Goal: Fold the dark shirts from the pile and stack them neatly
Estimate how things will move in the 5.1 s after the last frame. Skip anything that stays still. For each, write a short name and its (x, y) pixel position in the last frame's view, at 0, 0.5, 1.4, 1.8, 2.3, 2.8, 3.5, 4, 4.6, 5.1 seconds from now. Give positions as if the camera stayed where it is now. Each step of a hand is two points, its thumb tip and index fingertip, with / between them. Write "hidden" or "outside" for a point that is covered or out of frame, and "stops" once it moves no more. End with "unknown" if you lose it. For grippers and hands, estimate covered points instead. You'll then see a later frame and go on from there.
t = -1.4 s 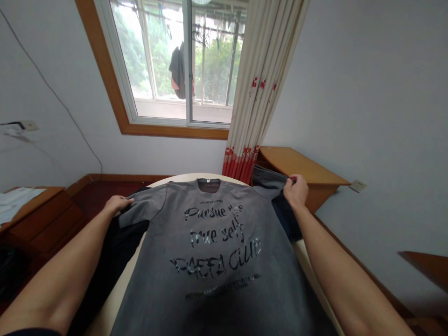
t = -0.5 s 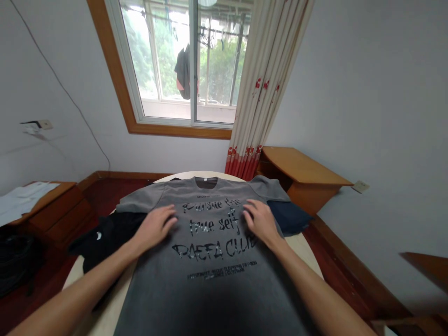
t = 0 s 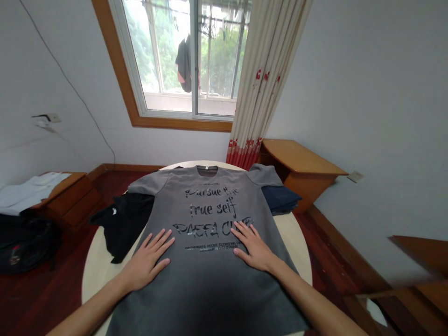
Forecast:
gray printed T-shirt: (210, 233) (210, 232) (209, 226) (210, 226) (212, 224) (210, 227) (209, 231) (209, 230) stops
left hand: (167, 261)/(175, 240) (197, 204)/(199, 196) (200, 183)/(199, 178) (210, 177)/(205, 172) (227, 175)/(226, 170) (177, 166)/(175, 161) (148, 178)/(138, 182) (144, 181)/(137, 185) (170, 159)/(166, 158) (174, 204)/(174, 192)
right hand: (235, 251)/(231, 231) (211, 205)/(213, 195) (213, 190)/(215, 185) (220, 189)/(221, 185) stops

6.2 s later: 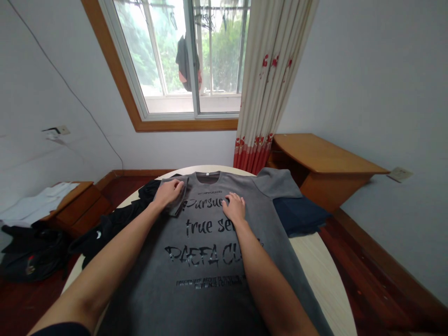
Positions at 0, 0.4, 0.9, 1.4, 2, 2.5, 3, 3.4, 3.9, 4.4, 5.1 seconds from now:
left hand: (181, 182)/(180, 185) (171, 210)/(167, 199) (176, 195)/(171, 187) (175, 186)/(169, 180) (201, 196)/(197, 185) (201, 202)/(204, 203) (198, 203)/(203, 207) stops
right hand: (224, 201)/(224, 198) (224, 202)/(224, 198) (224, 201)/(224, 198) (224, 201)/(224, 198) (224, 201)/(224, 198) (248, 180)/(251, 178) (286, 179)/(288, 181) (238, 185)/(241, 180) (248, 178)/(255, 178) (249, 171)/(254, 170) (228, 185)/(234, 180)

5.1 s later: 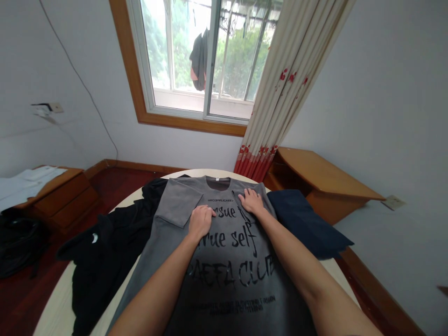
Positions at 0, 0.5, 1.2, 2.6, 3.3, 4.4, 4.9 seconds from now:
gray printed T-shirt: (223, 261) (222, 261) (224, 281) (258, 311) (256, 318) (234, 317) (227, 269)
left hand: (209, 210)/(216, 217) (209, 209)/(216, 217) (201, 226)/(203, 225) outside/(256, 334) outside (183, 295)/(171, 291) (201, 183)/(193, 182)
right hand: (240, 194)/(245, 190) (235, 196)/(239, 189) (241, 234)/(240, 219) (253, 282)/(245, 271) outside/(236, 315) outside (216, 310)/(210, 297)

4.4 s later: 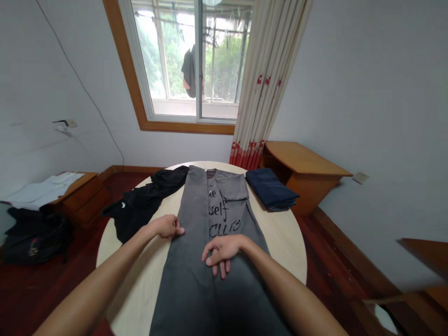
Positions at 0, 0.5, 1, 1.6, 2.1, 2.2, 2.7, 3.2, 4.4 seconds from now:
gray printed T-shirt: (216, 235) (215, 220) (213, 214) (210, 219) (213, 217) (214, 217) (219, 217) (219, 221) (215, 223)
left hand: (185, 230)/(177, 229) (195, 169)/(189, 169) unknown
right hand: (203, 266)/(203, 263) (205, 233)/(202, 231) (206, 238)/(199, 238) (221, 210)/(223, 200) (223, 197)/(227, 188) (224, 195)/(227, 187) (208, 237)/(206, 224) (206, 227)/(204, 217) (195, 253)/(193, 242)

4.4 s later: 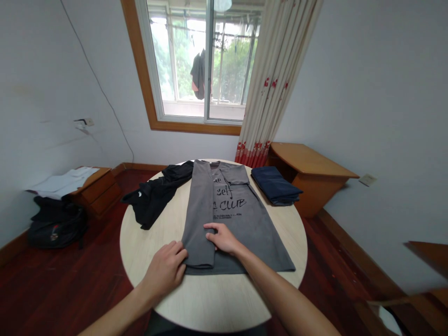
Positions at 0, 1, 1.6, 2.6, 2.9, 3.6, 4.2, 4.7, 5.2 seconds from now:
gray printed T-shirt: (224, 210) (224, 205) (220, 205) (222, 206) (223, 206) (224, 212) (220, 210) (217, 207) (214, 205)
left hand: (181, 262)/(186, 264) (200, 166)/(196, 169) (194, 162)/(193, 165) (207, 170)/(203, 167) (210, 174)/(206, 169) (228, 211)/(226, 202) (234, 236)/(241, 235) (241, 243)/(238, 240) (241, 246)/(232, 242)
right hand: (206, 235)/(203, 227) (206, 226)/(203, 224) (208, 229)/(202, 225) (211, 228)/(205, 226) (211, 224)/(206, 221) (267, 227)/(270, 227) (247, 186)/(246, 189) (237, 172)/(238, 171) (218, 178)/(217, 174)

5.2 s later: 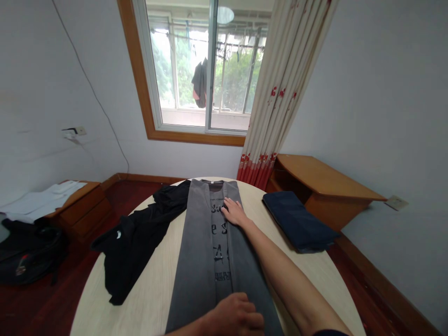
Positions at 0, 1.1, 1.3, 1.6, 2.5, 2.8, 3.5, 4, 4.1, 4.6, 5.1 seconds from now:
gray printed T-shirt: (217, 252) (217, 247) (217, 249) (221, 267) (220, 264) (222, 275) (218, 241) (222, 253) (222, 265) (221, 289) (222, 288)
left hand: outside/(248, 333) (260, 318)/(260, 307) (256, 312)/(255, 312) (238, 302)/(243, 301) (177, 297)/(189, 287) (174, 316)/(186, 314) (186, 230)/(183, 234) (184, 284)/(179, 272) (181, 310)/(175, 295) (196, 226)/(189, 224) (195, 220)/(191, 218)
right hand: (222, 209)/(221, 201) (223, 194)/(224, 189) (226, 228)/(225, 215) outside/(232, 291) (262, 278)/(250, 271) (270, 309)/(256, 306) (246, 235)/(249, 237) (266, 279)/(270, 279) (271, 305)/(277, 304) (249, 236)/(249, 227) (256, 233)/(252, 225)

